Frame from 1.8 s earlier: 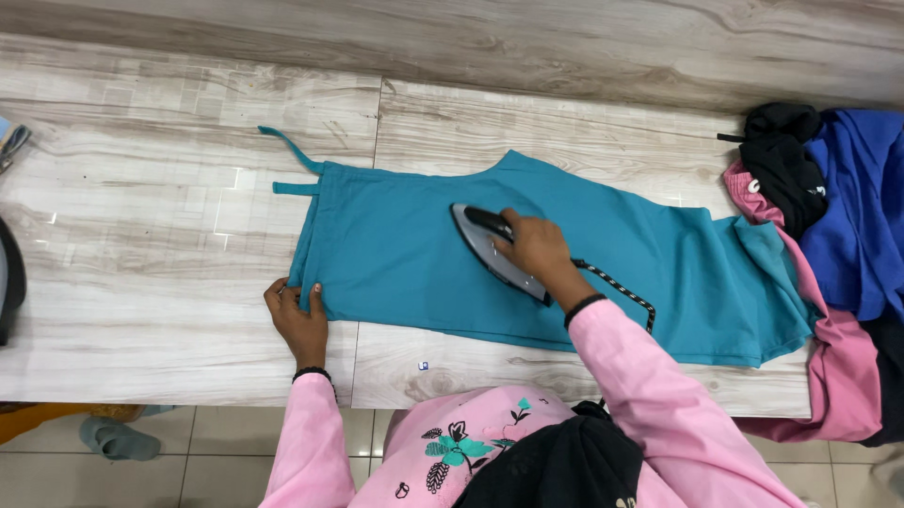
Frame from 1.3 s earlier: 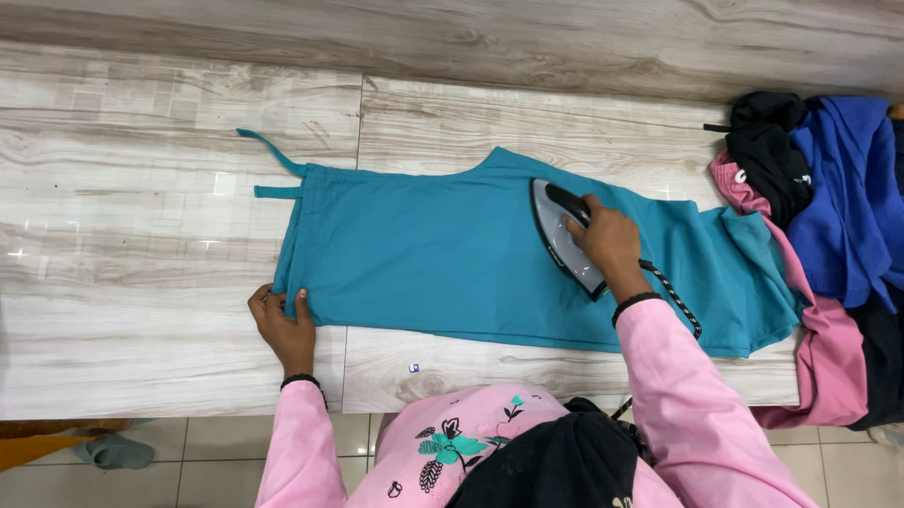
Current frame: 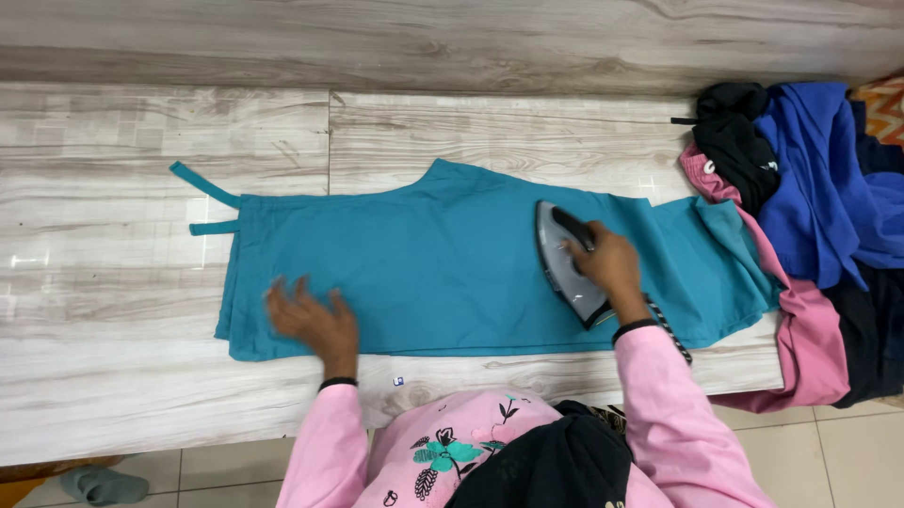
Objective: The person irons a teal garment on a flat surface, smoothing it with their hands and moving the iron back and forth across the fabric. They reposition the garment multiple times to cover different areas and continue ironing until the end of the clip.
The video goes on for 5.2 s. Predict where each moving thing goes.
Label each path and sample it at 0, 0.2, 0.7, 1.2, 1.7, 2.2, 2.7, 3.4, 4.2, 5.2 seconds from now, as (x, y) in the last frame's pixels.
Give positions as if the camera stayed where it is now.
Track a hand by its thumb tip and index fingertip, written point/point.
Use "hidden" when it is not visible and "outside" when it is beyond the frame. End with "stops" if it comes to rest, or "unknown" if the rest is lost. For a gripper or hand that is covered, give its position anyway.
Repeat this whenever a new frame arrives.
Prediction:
grey and black clothes iron: (569, 260) (497, 302) (517, 280) (637, 239) (604, 303) (683, 292) (694, 293) (661, 246) (707, 283) (786, 297)
teal drawstring trousers: (487, 265) (503, 256) (459, 276) (478, 276) (478, 276) (478, 276) (478, 276) (422, 276) (416, 274) (483, 276)
left hand: (339, 291)/(312, 280) (442, 265)/(425, 232) (383, 281)/(355, 249) (367, 283)/(341, 252) (410, 286)/(383, 264) (497, 339)/(475, 289) (448, 332)/(484, 297) (382, 336)/(416, 298) (510, 340)/(499, 297) (688, 336)/(684, 321)
right hand: (563, 244)/(584, 230) (500, 307)/(513, 276) (518, 290)/(527, 255) (641, 223)/(664, 200) (608, 299)/(618, 267) (691, 279)/(710, 257) (700, 277)/(717, 255) (665, 234)/(684, 207) (714, 271)/(738, 247) (803, 299)/(818, 292)

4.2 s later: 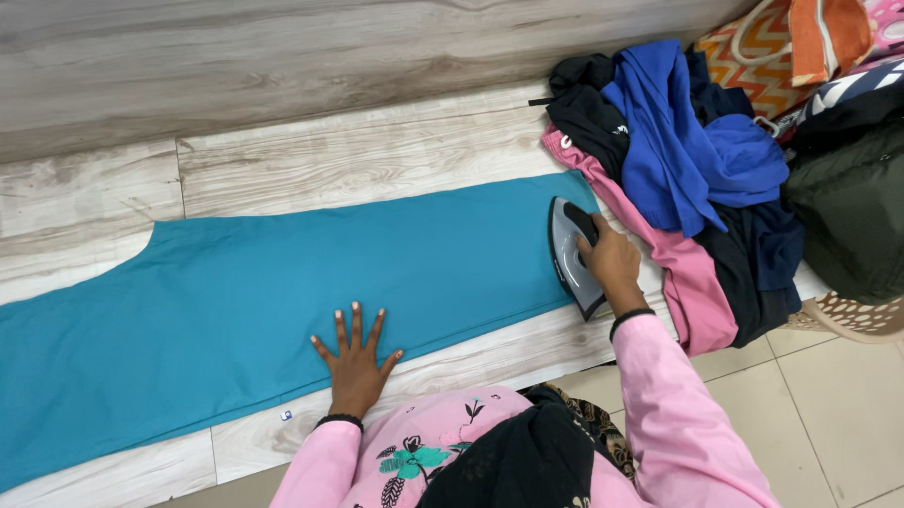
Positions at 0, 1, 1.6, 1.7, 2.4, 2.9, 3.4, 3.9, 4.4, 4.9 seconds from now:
grey and black clothes iron: (575, 254) (631, 253) (659, 254) (653, 255) (436, 292) (378, 271) (392, 290) (389, 262) (415, 250) (420, 260)
teal drawstring trousers: (290, 308) (336, 297) (335, 296) (333, 294) (249, 313) stops
left hand: (402, 350)/(381, 311) (568, 307)/(562, 294) (499, 240)/(499, 242) (448, 237)/(447, 239) (334, 313)/(305, 289) (361, 316)/(346, 287) (355, 318)/(341, 289) (353, 318)/(340, 289) stops
right hand: (577, 242)/(593, 215) (642, 251)/(657, 241) (666, 255)/(688, 249) (660, 257)/(682, 249) (437, 294)/(451, 255) (368, 259)/(376, 225) (385, 287)/(391, 249) (379, 252)/(389, 217) (407, 234)/(420, 204) (414, 239)/(424, 209)

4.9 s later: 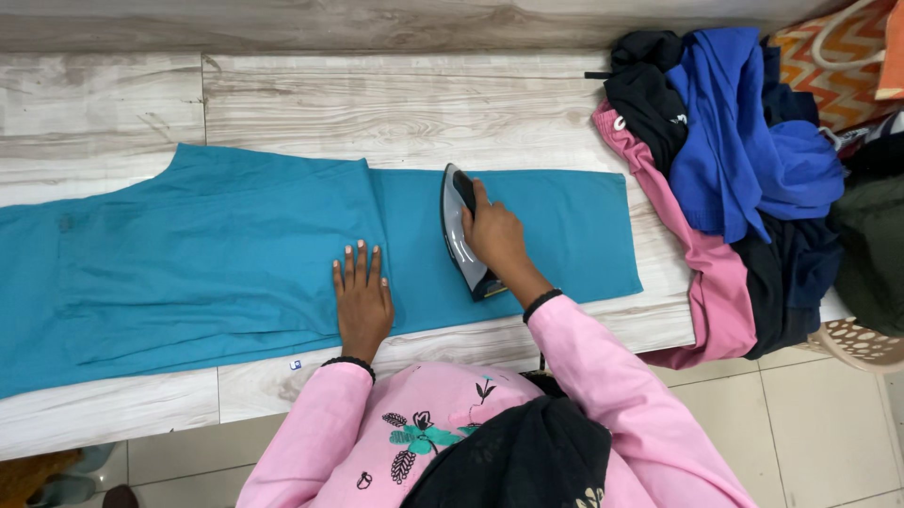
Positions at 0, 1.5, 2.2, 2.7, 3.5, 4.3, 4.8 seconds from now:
grey and black clothes iron: (466, 230) (595, 233) (603, 240) (605, 257) (619, 242) (621, 261) (554, 279)
left hand: (384, 277)/(375, 247) (380, 278)/(373, 248) (381, 278)/(372, 249) (382, 280)/(369, 252) (380, 283)/(367, 257) (371, 287)/(358, 274) (360, 299)/(350, 291)
right hand: (464, 207)/(479, 177) (603, 221)/(624, 185) (612, 227)/(635, 194) (613, 250)/(635, 213) (627, 235)/(647, 195) (631, 267)/(624, 216) (554, 292)/(538, 256)

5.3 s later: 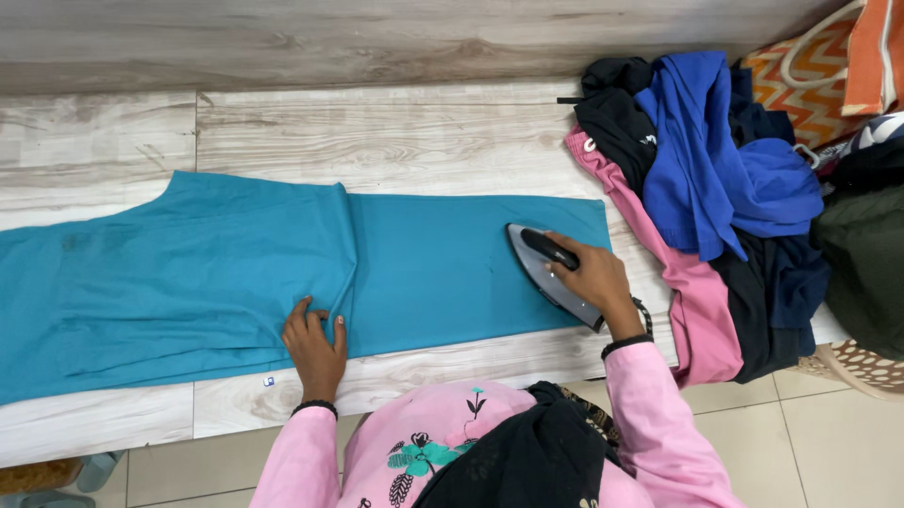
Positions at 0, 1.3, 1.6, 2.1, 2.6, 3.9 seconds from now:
grey and black clothes iron: (552, 271) (404, 320) (402, 245) (416, 332) (488, 245) (575, 287)
right hand: (547, 267)/(549, 231) (398, 331)/(388, 300) (392, 241)/(394, 209) (413, 348)/(401, 315) (481, 230)/(491, 202) (576, 271)/(595, 246)

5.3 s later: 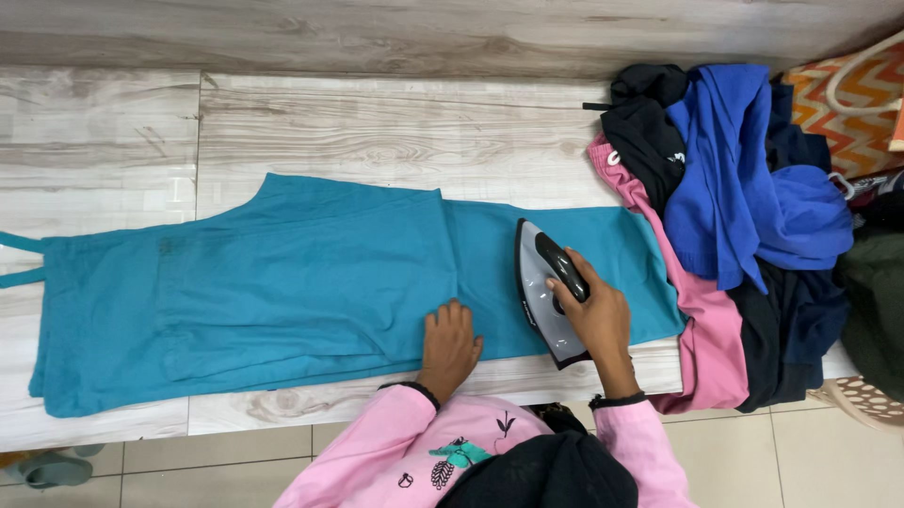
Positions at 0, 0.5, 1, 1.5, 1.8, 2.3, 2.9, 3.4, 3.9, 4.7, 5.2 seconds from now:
grey and black clothes iron: (551, 289) (519, 300) (520, 303) (460, 284) (388, 262) (522, 256) (401, 309) (479, 318) (367, 362) (354, 331) (390, 245)
teal drawstring trousers: (360, 286) (386, 289) (330, 279) (318, 258) stops
left hand: (481, 337)/(467, 321) (330, 269)/(326, 263) (327, 113)/(318, 77) (216, 313)/(182, 292) (215, 313)/(178, 294) (213, 313)/(177, 294) (214, 313)/(179, 294) (214, 313)/(180, 293) (214, 314)/(179, 294) (208, 317)/(177, 296) (199, 323)/(181, 299)
right hand: (547, 282)/(569, 248) (511, 289)/(528, 257) (514, 289)/(533, 258) (456, 280)/(463, 245) (382, 254)/(386, 220) (519, 239)/(535, 213) (401, 321)/(395, 284) (478, 323)/(479, 294) (352, 386)/(341, 357) (356, 355)/(340, 319) (388, 245)/(389, 212)

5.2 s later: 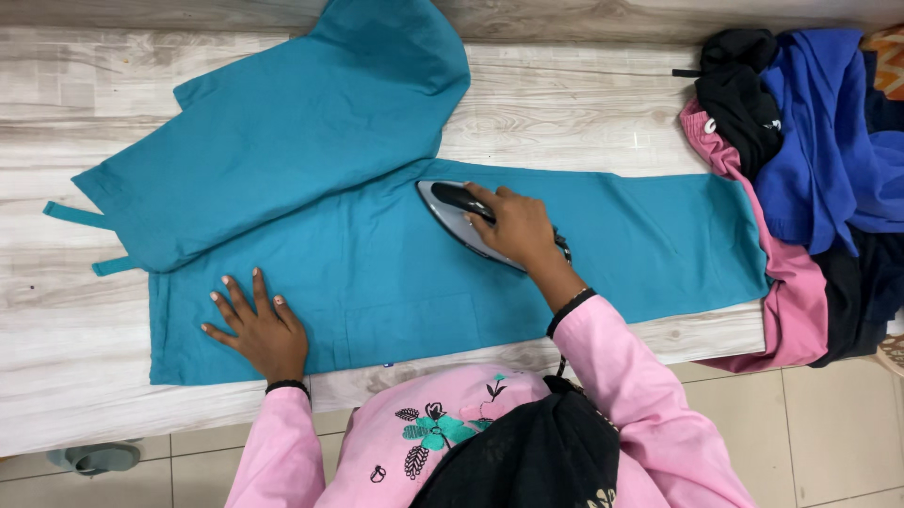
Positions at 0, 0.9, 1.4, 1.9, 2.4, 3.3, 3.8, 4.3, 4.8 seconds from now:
grey and black clothes iron: (469, 219) (560, 210) (539, 270) (583, 248) (598, 238) (535, 299) (572, 284) (505, 254) (495, 221)
teal drawstring trousers: (388, 229) (388, 229) (388, 229) (388, 229) (388, 229) (370, 234) (420, 225) (416, 227) (406, 222)
left hand: (275, 296)/(255, 271) (272, 299)/(251, 275) (268, 298)/(249, 273) (270, 314)/(244, 291) (272, 314)/(241, 296) (549, 198)/(553, 174) (628, 202)/(645, 184) (352, 232)/(313, 170) (213, 171)/(213, 177)
right hand: (467, 218)/(468, 184) (562, 189)/(582, 165) (538, 266)/(549, 234) (590, 244)/(607, 220) (596, 234)/(622, 212) (506, 311)/(524, 275) (522, 298)/(538, 281) (513, 263)/(529, 236) (496, 223)/(509, 192)

